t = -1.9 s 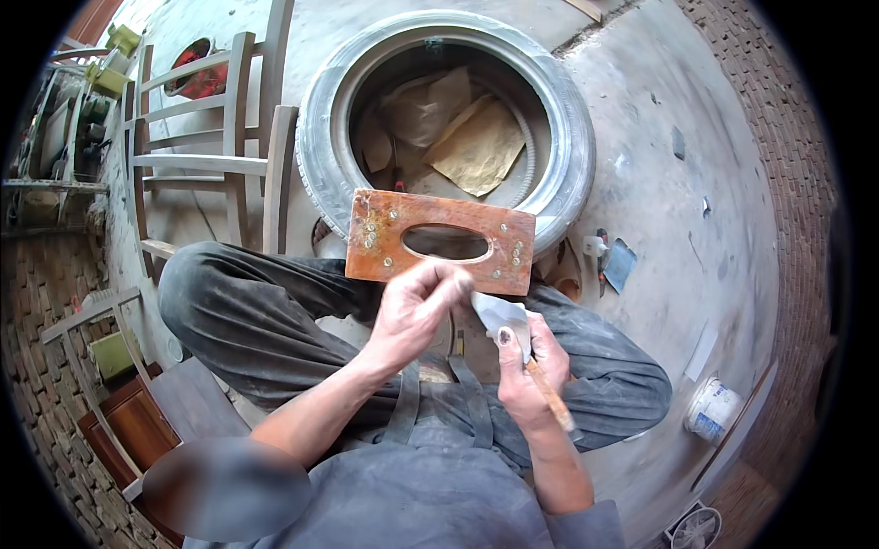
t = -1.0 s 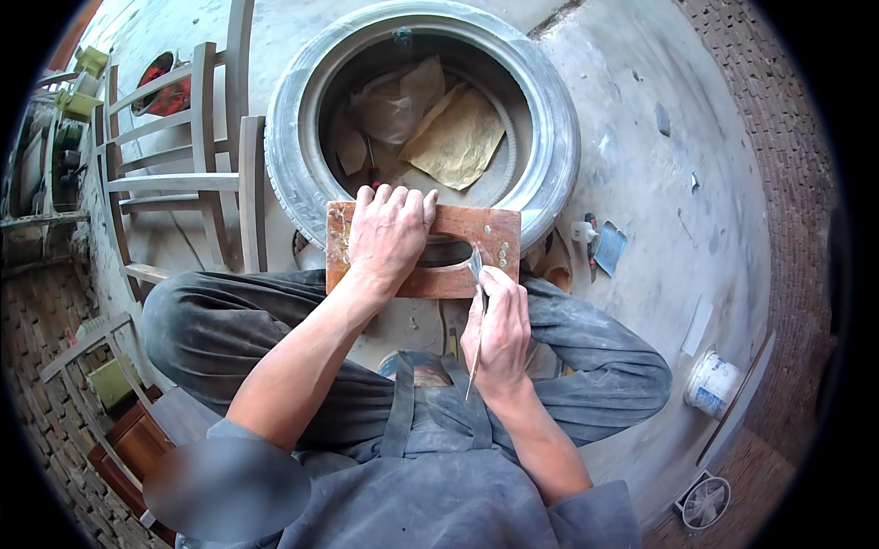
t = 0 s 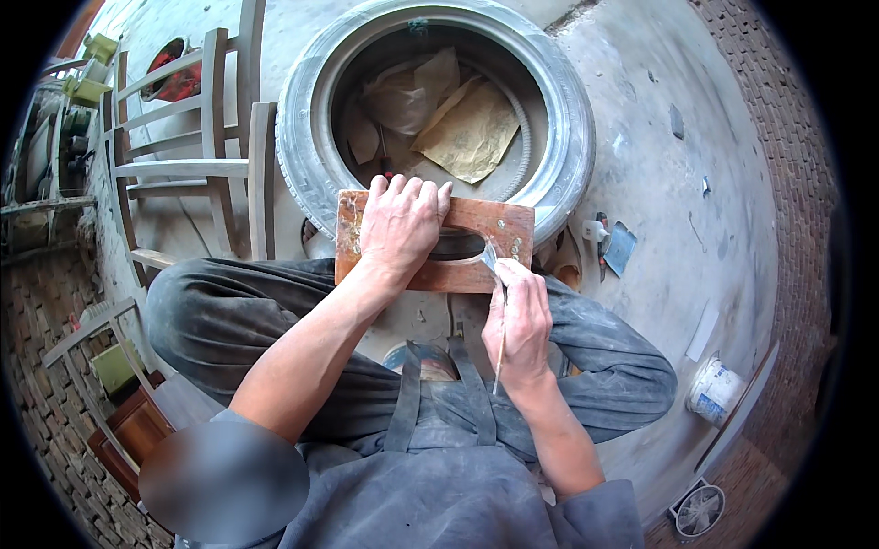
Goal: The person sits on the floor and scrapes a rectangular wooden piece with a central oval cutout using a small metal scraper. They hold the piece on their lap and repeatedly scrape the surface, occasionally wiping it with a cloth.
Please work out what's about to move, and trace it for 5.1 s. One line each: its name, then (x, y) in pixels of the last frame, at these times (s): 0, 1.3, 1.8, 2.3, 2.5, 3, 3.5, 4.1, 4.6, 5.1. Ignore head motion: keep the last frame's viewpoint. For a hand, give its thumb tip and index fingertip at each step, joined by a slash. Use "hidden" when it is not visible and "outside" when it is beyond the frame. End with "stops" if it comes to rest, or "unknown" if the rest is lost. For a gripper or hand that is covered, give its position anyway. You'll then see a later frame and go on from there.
metal scraper with wooden handle: (500, 305) (561, 253) (560, 256) (556, 260) (545, 296) (510, 308) (512, 302) (529, 281) (546, 256) (527, 251)
left hand: (448, 190)/(428, 203) (458, 189)/(441, 197) (458, 190)/(443, 196) (460, 189)/(440, 198) (460, 190)/(440, 200) (456, 192)/(437, 203) (456, 193)/(434, 205) (455, 191)/(434, 203) (456, 194)/(442, 196) (455, 195)/(446, 195)
right hand: (500, 289)/(502, 267) (539, 250)/(528, 241) (539, 252)/(527, 238) (538, 253)/(531, 245) (529, 289)/(523, 270) (505, 295)/(502, 268) (509, 292)/(505, 267) (523, 274)/(517, 250) (527, 254)/(518, 244) (511, 241)/(506, 235)

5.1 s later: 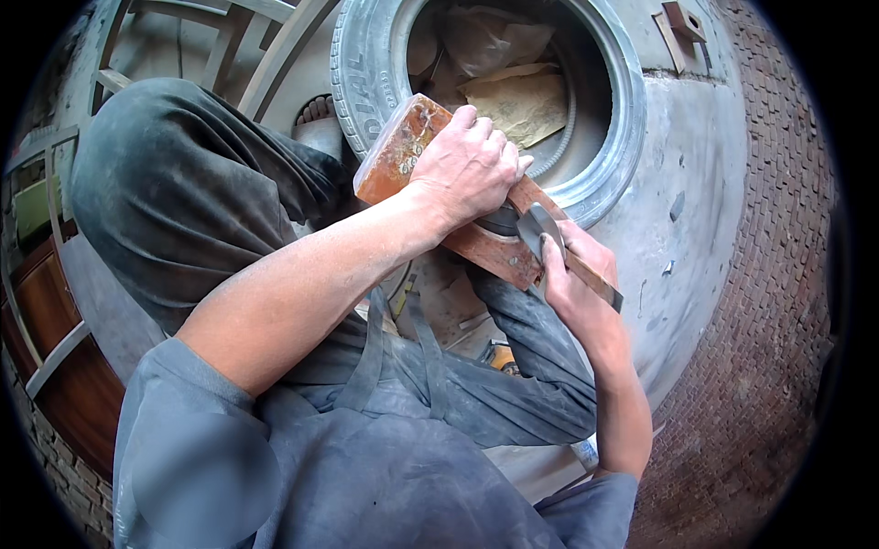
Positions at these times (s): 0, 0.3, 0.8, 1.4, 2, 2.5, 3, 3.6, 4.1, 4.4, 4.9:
wooden box with oval cutout: (464, 195) (465, 194) (465, 194) (469, 197) (472, 200) (472, 193) (462, 193) (454, 187) (411, 221) (430, 265) (429, 281)
metal scraper with wooden handle: (562, 254) (564, 269) (515, 297) (501, 291) (544, 294) (542, 280) (538, 276) (535, 303) (537, 309) (486, 389) (481, 401)
left hand: (510, 161)/(497, 155) (516, 159)/(494, 157) (513, 159)/(485, 159) (507, 158)/(481, 158) (514, 235)/(520, 164) (505, 188)/(520, 165) (436, 272)/(405, 247) (452, 188)/(422, 178) (394, 207)/(385, 199) (420, 237)/(419, 234) (431, 259)/(422, 246)
right hand: (553, 237)/(548, 228) (549, 262)/(547, 245) (511, 284)/(526, 262) (500, 280)/(519, 260) (554, 281)/(544, 273) (550, 266)/(542, 252) (541, 261)/(536, 250) (542, 295)/(534, 276) (519, 302)/(506, 275) (486, 384)/(480, 351) (481, 399)/(483, 366)

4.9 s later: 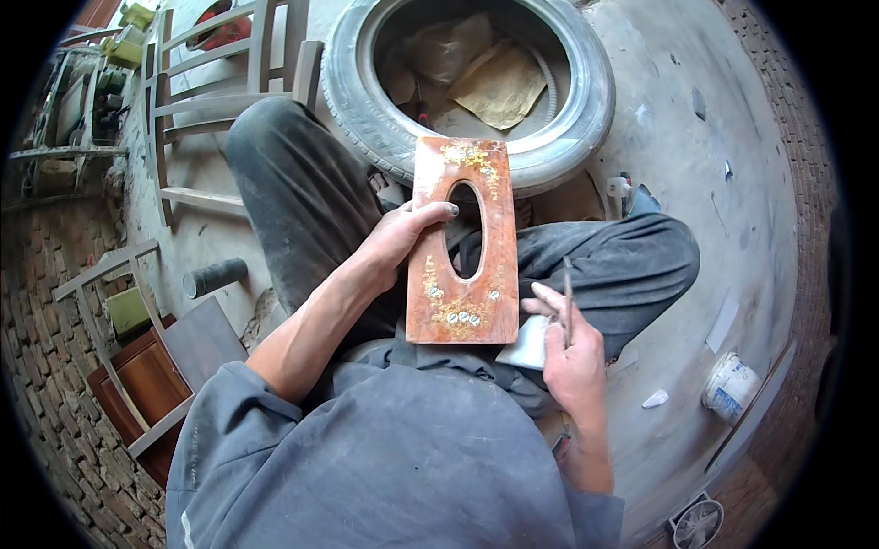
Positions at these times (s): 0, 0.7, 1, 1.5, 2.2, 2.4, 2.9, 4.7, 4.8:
wooden box with oval cutout: (463, 233) (462, 230) (464, 229) (465, 215) stops
metal scraper with wooden handle: (552, 329) (608, 354) (627, 367) (535, 400) (553, 362) (564, 347) (499, 355) (556, 273) (555, 273)
blue sandpaper piece: hidden hidden (586, 324) (488, 377) (475, 375) (487, 337) (445, 369) (454, 331) (453, 335)
left hand: (450, 209)/(451, 213) (450, 209)/(431, 168) (446, 222)/(415, 153) (460, 334)/(478, 329) (475, 354)/(449, 363) (437, 307)/(441, 269) (434, 333)/(471, 296) (441, 346)/(465, 279) (439, 348)/(464, 280)
right hand: (552, 326)/(540, 291) (609, 358)/(610, 338) (623, 363)/(611, 336) (518, 405)/(499, 386) (497, 358)/(514, 331) (521, 320)/(532, 306) (468, 353)/(480, 339) (531, 270)/(519, 273) (531, 269)/(519, 272)

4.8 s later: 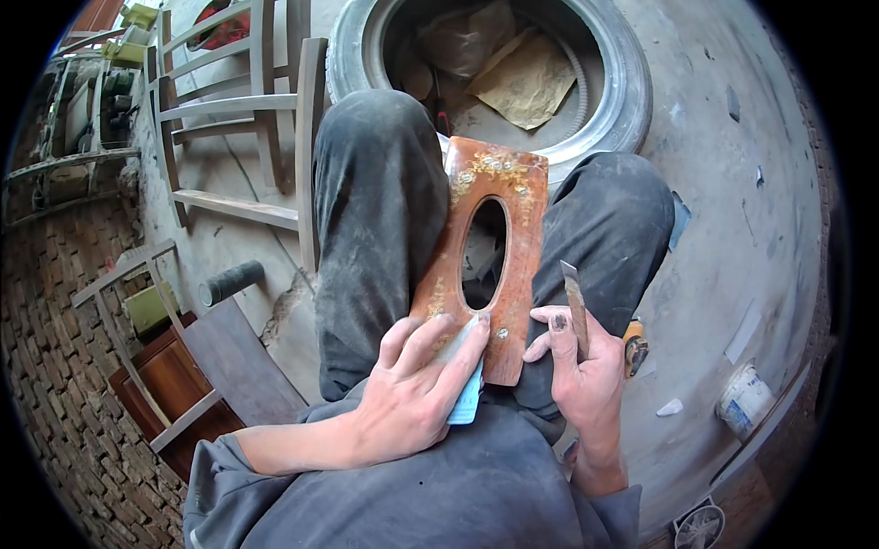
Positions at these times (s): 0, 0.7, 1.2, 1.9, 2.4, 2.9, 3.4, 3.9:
blue sandpaper piece: (466, 382) (468, 377) (466, 380) (461, 376) (461, 379) (459, 377) (442, 353) (456, 349)
left hand: (451, 390)/(480, 328) (454, 384)/(481, 324) (461, 385)/(486, 326) (460, 381)/(482, 322) (461, 382)/(483, 322) (459, 384)/(481, 325) (443, 369)/(461, 318) (455, 366)/(476, 319)

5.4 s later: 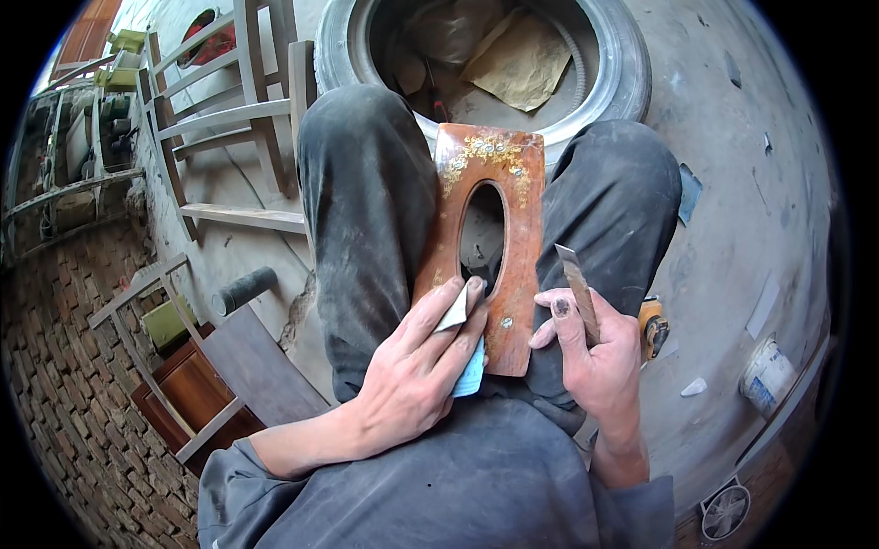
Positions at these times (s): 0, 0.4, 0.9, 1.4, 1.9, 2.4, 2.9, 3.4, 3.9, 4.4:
metal scraper with wooden handle: (584, 305) (581, 305) (582, 304) (583, 304) (580, 303) (579, 303) (581, 303) (583, 303) (596, 307) (434, 365)
blue sandpaper piece: (464, 343) (463, 342) (465, 336) (432, 332) (460, 339) (457, 342) (454, 342) (458, 340) (395, 244) (337, 233)
left hand: (459, 361)/(480, 310) (461, 361)/(482, 309) (456, 359)/(482, 306) (438, 350)/(452, 299) (450, 357)/(481, 309) (451, 360)/(482, 312) (448, 362)/(481, 310) (453, 355)/(478, 311) (399, 268)/(408, 208) (358, 246)/(331, 193)
right hand: (552, 304)/(545, 301) (553, 305)/(544, 301) (552, 305)/(545, 303) (554, 306)/(545, 302) (552, 305)/(543, 301) (553, 305)/(543, 301) (552, 305)/(544, 302) (553, 303)/(545, 300) (565, 319)/(555, 298) (495, 369)/(466, 304)

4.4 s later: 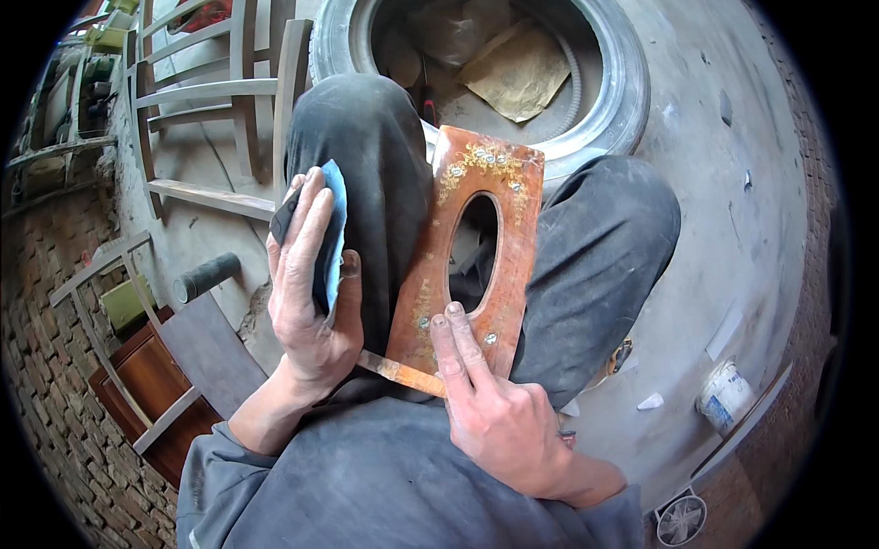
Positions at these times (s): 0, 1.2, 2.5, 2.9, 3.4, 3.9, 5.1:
wooden box with oval cutout: (472, 254) (473, 260) (522, 276) (436, 240) (452, 206) (491, 165) (504, 166)
metal scraper with wooden handle: (412, 377) (463, 412) (617, 338) (574, 295) (572, 289) (646, 238) (714, 283)
blue sandpaper piece: (324, 236) (420, 320) (556, 362) (546, 285) (546, 292) hidden hidden
blue sandpaper piece: (665, 219) (665, 219) (665, 219) (665, 219) (665, 219) (665, 219) (720, 248)
left hand: (344, 251)/(323, 192) (444, 473)/(442, 334) (447, 309)/(466, 236) (430, 234)/(408, 156) (446, 182)/(420, 116) (476, 151)/(490, 85) (493, 143)/(500, 74)
right hand: (471, 382)/(449, 318) (465, 434)/(472, 404) (593, 353)/(606, 350) (559, 294)/(557, 301) (574, 292)/(568, 294) (640, 234)/(635, 236) (701, 263)/(700, 261)

